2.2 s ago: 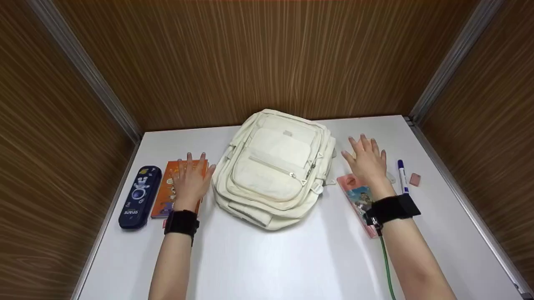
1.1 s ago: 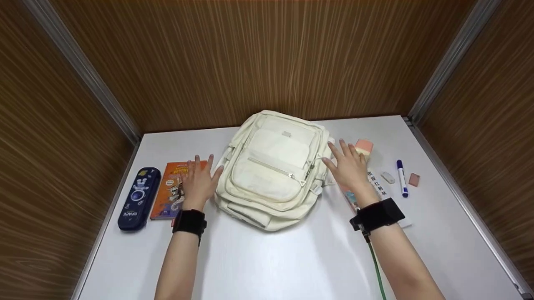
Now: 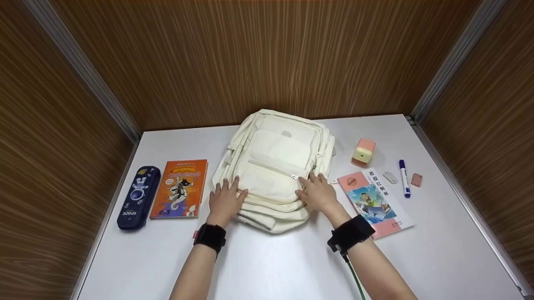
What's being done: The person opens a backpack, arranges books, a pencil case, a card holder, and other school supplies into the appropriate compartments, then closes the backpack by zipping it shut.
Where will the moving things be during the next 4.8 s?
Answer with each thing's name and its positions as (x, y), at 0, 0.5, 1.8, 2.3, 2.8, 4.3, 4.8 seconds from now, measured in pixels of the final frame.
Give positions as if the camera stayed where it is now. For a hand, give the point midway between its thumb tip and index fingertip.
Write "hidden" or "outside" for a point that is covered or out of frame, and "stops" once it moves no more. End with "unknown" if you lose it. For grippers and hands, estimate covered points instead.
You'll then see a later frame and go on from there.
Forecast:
left hand: (247, 181) (252, 193) (255, 193) (261, 189) stops
right hand: (303, 182) (304, 181) (313, 159) (326, 161) (329, 168) (332, 188) (333, 200)

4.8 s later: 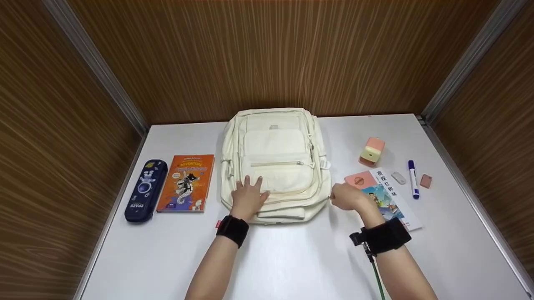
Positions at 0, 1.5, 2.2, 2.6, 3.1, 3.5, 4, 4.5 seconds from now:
left hand: (270, 183) (286, 188) (286, 187) (286, 187) (283, 186) (282, 192) (285, 197) (282, 197)
right hand: (341, 199) (322, 206) (303, 202) (283, 204) (289, 195) (299, 187) stops

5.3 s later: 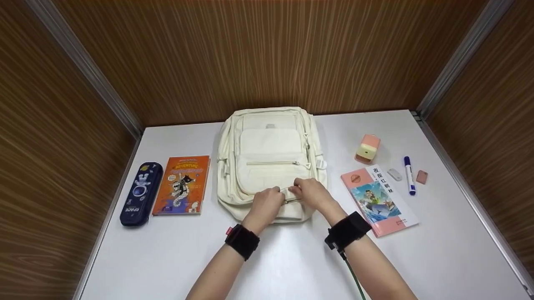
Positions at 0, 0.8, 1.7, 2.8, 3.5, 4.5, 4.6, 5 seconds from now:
left hand: (287, 199) (282, 202) (267, 202) (255, 203) (258, 205) (252, 201) (250, 201) (242, 202)
right hand: (296, 187) (298, 189) (300, 189) (300, 189) (279, 194) (284, 192) stops

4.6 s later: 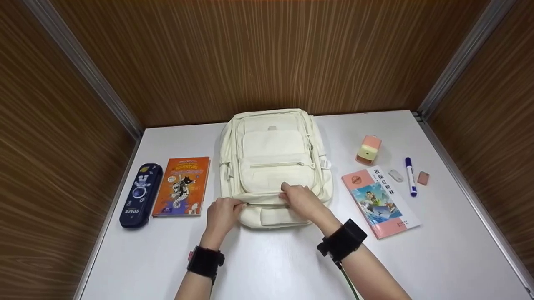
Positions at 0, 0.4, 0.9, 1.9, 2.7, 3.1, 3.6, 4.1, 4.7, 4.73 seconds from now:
left hand: (250, 203) (242, 204) (237, 208) (229, 206) (222, 187) (219, 177) (222, 173) (254, 177) (266, 187) (266, 186)
right hand: (285, 194) (288, 194) (289, 198) (288, 202) (287, 204) (286, 205) (287, 205) (289, 199) (296, 188) (296, 187)

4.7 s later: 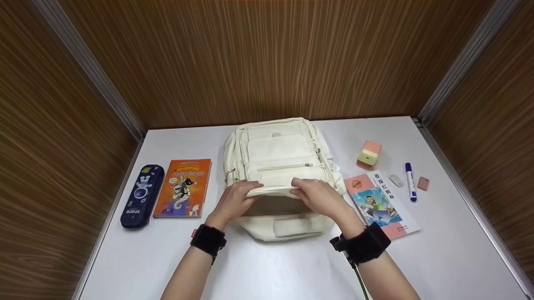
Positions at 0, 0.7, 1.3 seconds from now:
left hand: (267, 189) (266, 174) (259, 162)
right hand: (298, 190) (316, 173) (313, 152)

